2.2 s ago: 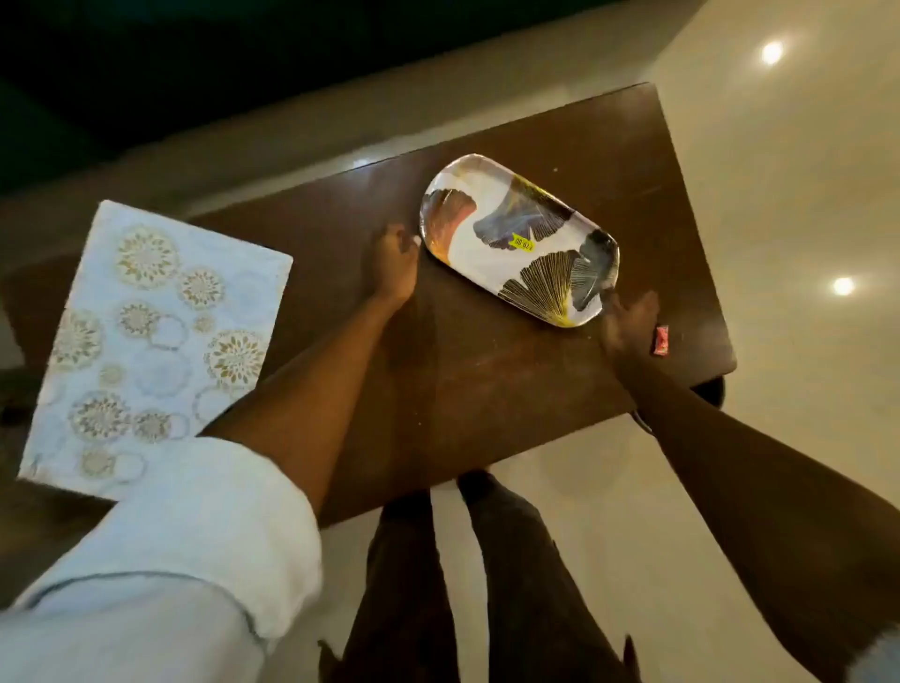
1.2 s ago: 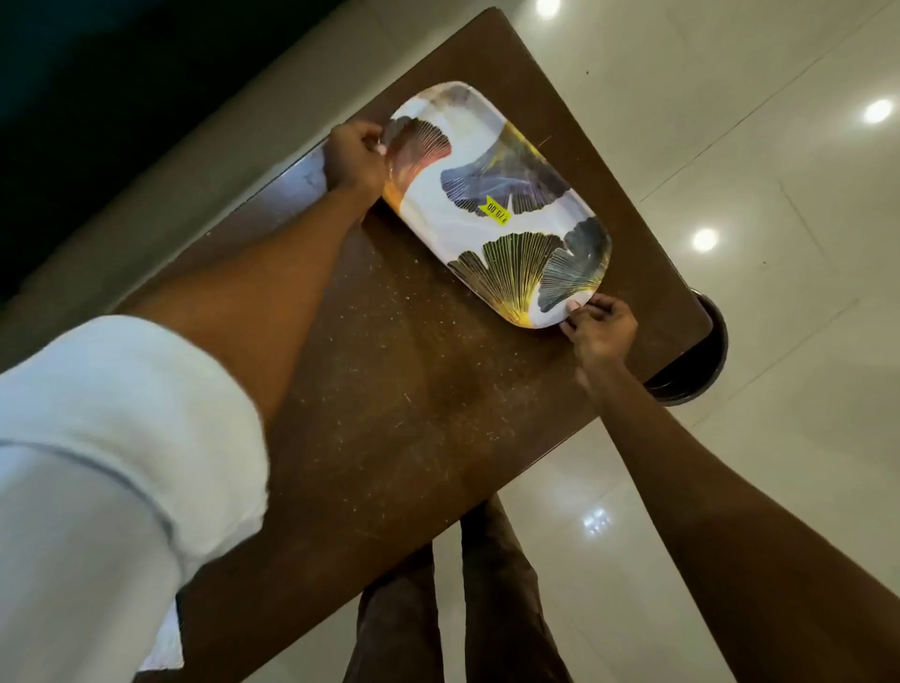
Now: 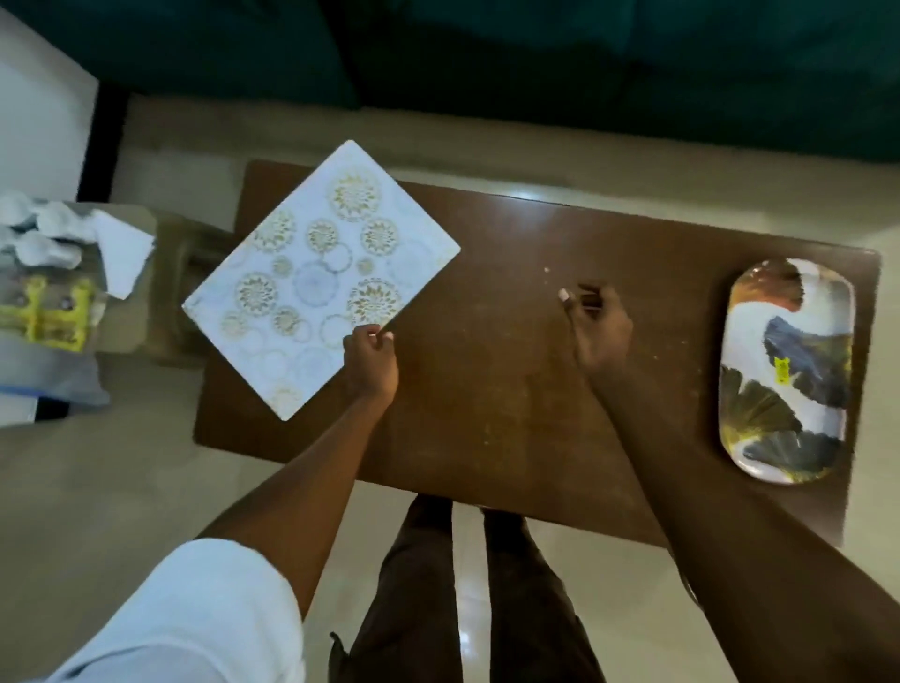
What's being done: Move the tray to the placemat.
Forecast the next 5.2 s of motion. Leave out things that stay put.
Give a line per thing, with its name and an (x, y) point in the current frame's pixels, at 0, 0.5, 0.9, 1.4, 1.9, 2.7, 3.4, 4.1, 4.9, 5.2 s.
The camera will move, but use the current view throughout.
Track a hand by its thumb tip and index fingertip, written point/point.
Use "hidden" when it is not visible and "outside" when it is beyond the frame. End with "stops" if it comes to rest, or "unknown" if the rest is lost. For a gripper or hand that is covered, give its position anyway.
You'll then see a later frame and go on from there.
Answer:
white placemat with gold floral pattern: (321, 279) (301, 276) (311, 277) (361, 288) (453, 334) (491, 344) (495, 347) stops
left hand: (389, 332)/(380, 330) (308, 341)/(267, 321) (324, 309)/(260, 287) (366, 329)/(316, 280) (445, 370)/(416, 302) (471, 378)/(450, 305) (475, 381)/(454, 307) (549, 302)/(531, 301) (808, 283)/(801, 249) (804, 283)/(801, 269)
right hand: (566, 291)/(579, 290) (372, 312)/(379, 275) (336, 296)/(338, 232) (380, 324)/(406, 255) (466, 382)/(524, 331) (495, 396)/(559, 353) (504, 399)/(566, 355) (598, 367)/(628, 365) (786, 487)/(793, 507) (776, 482)/(780, 490)

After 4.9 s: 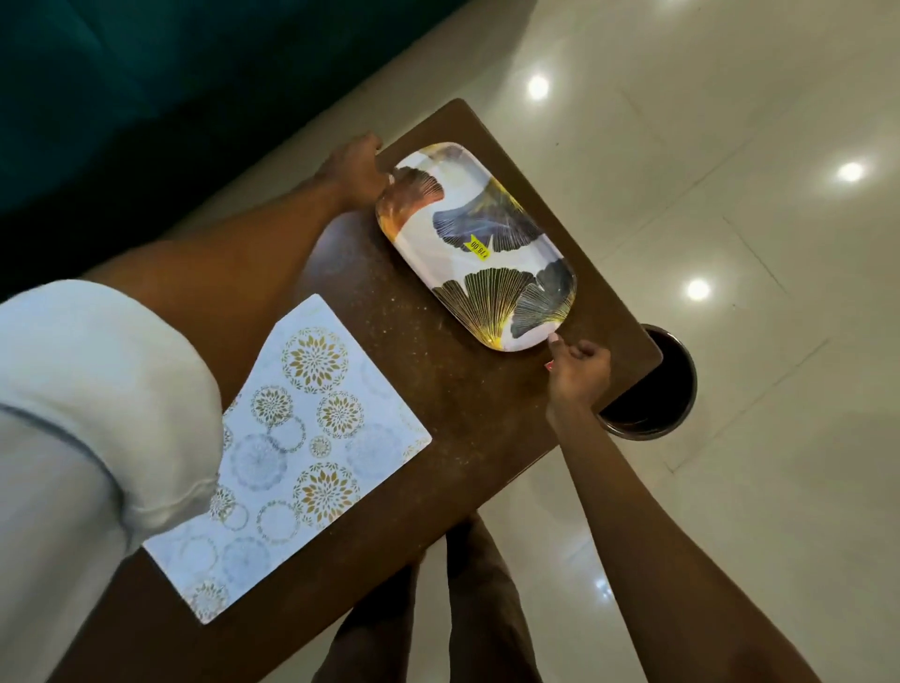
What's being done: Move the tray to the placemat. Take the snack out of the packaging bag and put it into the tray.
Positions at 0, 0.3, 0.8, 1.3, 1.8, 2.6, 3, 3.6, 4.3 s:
leaf-patterned serving tray: (477, 246) (479, 245) (461, 240) (228, 330) (198, 457) (223, 478) (212, 489) (106, 589) (106, 589)
left hand: (399, 184)/(378, 159) (415, 178)/(409, 166) (357, 173)/(360, 166) (91, 372)/(86, 361) (114, 521)/(112, 514) (156, 525)/(154, 519) (152, 529)/(145, 526) (84, 617)/(108, 613) unknown
right hand: (552, 338)/(576, 343) (549, 337)/(563, 336) (545, 322)/(560, 316) (365, 302)/(375, 287) (313, 387)/(321, 367) (348, 400)/(355, 376) (345, 398)/(351, 374) (360, 393)/(382, 391) unknown

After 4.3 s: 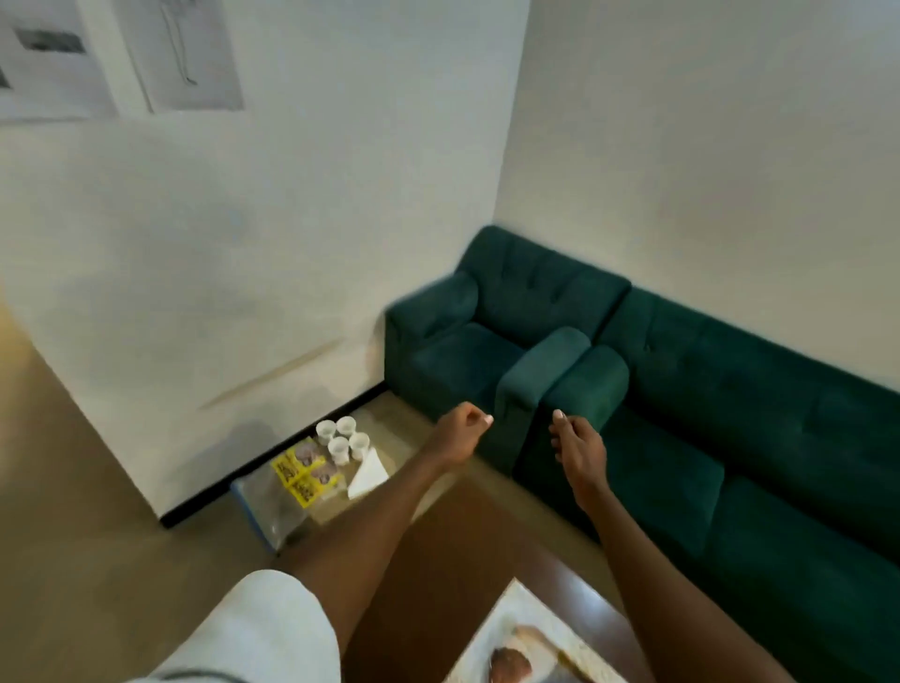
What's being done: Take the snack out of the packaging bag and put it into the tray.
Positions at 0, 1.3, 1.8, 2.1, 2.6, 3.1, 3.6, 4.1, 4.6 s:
clear zip bag with blue seal: (288, 493) (288, 493) (291, 489) (291, 484) (248, 402) (349, 268) (605, 443) (672, 589) (640, 559)
yellow Zoff soya chunks packet: (297, 462) (297, 462) (297, 462) (299, 456) (237, 439) (361, 300) (600, 467) (663, 610) (617, 580)
left hand: (490, 421)/(482, 426) (220, 448)/(202, 458) (251, 513)/(256, 525) (257, 496)/(263, 499) (254, 370)/(254, 376) (347, 200)/(345, 207) (653, 358)/(645, 354) (722, 527)/(731, 528) (712, 518)/(702, 520)
right hand: (556, 418)/(548, 432) (239, 430)/(261, 418) (258, 517)/(276, 500) (256, 507)/(268, 498) (248, 387)/(250, 389) (330, 209)/(345, 211) (659, 363)/(652, 365) (735, 528)/(717, 533) (709, 533)/(690, 523)

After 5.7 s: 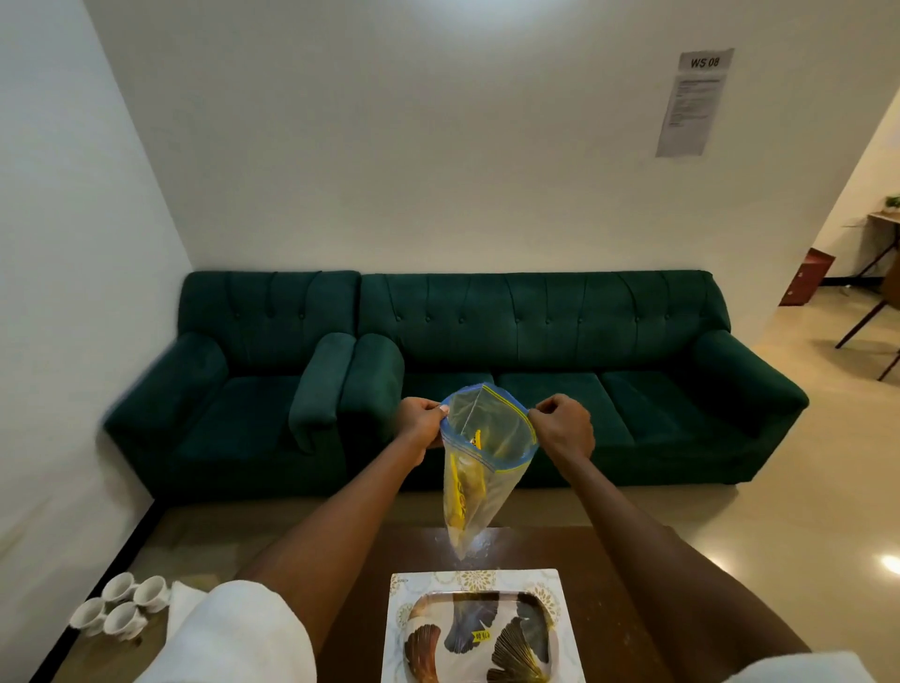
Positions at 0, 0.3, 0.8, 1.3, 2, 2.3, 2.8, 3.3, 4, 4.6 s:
clear zip bag with blue seal: (482, 462) (469, 474) (473, 475) (459, 492) (436, 497) (384, 491) (372, 528) (368, 533) (354, 418) (386, 350)
yellow Zoff soya chunks packet: (465, 490) (452, 490) (452, 503) (459, 468) (491, 391) (476, 500) (443, 608) (453, 602) stops
left hand: (444, 410)/(448, 418) (457, 408)/(458, 415) (451, 418)/(454, 422) (431, 456)/(430, 460) (397, 463)/(397, 466) (344, 469)/(343, 467) (335, 518)/(332, 517) (331, 511)/(338, 510) (306, 337)/(331, 350) (339, 357)/(340, 363)
right hand: (534, 409)/(536, 414) (488, 424)/(490, 433) (474, 454)/(472, 458) (465, 463)/(469, 464) (505, 394)/(511, 389) (485, 490)/(489, 490) (444, 592)/(450, 598) (415, 546)/(415, 539) (392, 396)/(393, 392) (427, 334)/(429, 340)

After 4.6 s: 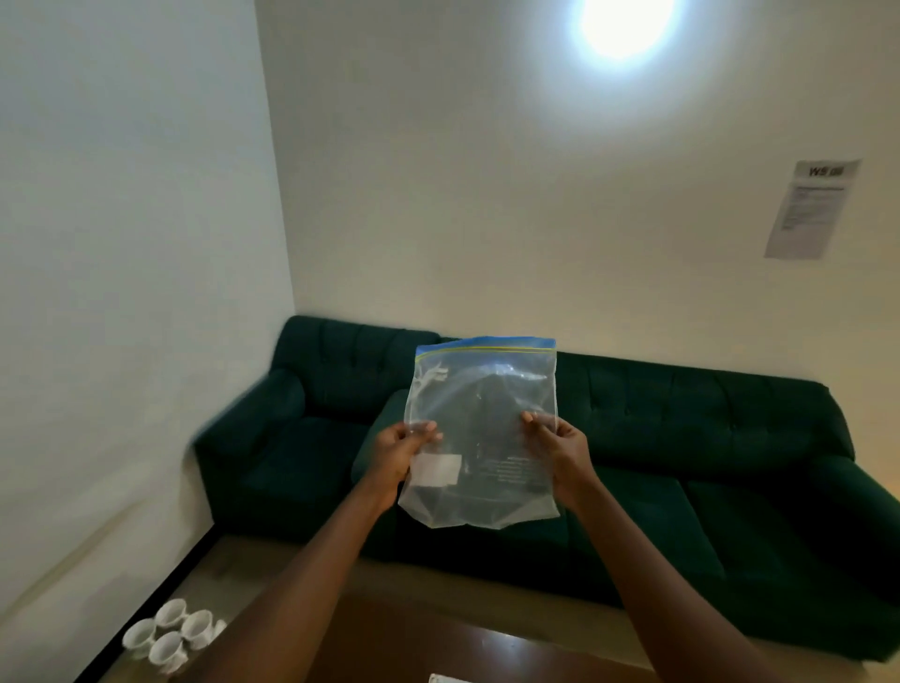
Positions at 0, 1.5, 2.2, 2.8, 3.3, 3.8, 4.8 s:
clear zip bag with blue seal: (481, 432) (496, 508) (496, 487) (538, 450) (601, 531) outside outside
left hand: (435, 432)/(433, 437) (472, 468)/(462, 453) (480, 482)/(479, 471) (475, 464)/(500, 478) (609, 530)/(605, 525) outside outside
right hand: (525, 423)/(525, 429) (497, 503)/(500, 473) (508, 480)/(509, 478) (572, 498)/(561, 472) (643, 603)/(624, 552) outside outside

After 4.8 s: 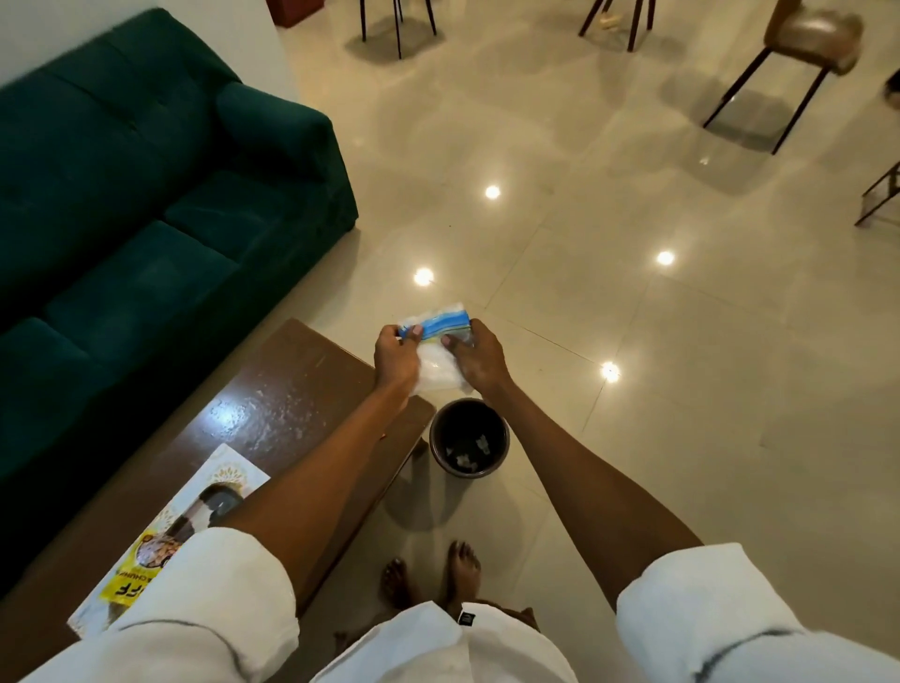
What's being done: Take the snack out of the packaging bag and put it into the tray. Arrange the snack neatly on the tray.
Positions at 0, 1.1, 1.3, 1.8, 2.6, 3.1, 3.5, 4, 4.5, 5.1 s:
clear zip bag with blue seal: (437, 348) (445, 435) (440, 431) hidden hidden hidden hidden hidden hidden hidden
yellow Zoff soya chunks packet: (141, 568) (141, 568) (141, 568) (141, 568) (141, 568) (141, 568) (148, 569) (173, 570) (176, 586) (164, 580)
left hand: (417, 328)/(413, 336) (427, 466)/(430, 458) (403, 460)/(406, 453) (261, 449)/(263, 432) outside outside (52, 608)/(66, 616) (116, 604)/(123, 609) (117, 626)/(115, 636) (95, 630)/(103, 633)
right hand: (452, 341)/(455, 335) (461, 439)/(480, 438) (449, 435)/(465, 435) (256, 394)/(267, 393) outside outside (90, 548)/(123, 530) (124, 580)/(151, 574) (133, 603)/(151, 586) (134, 585)/(145, 582)

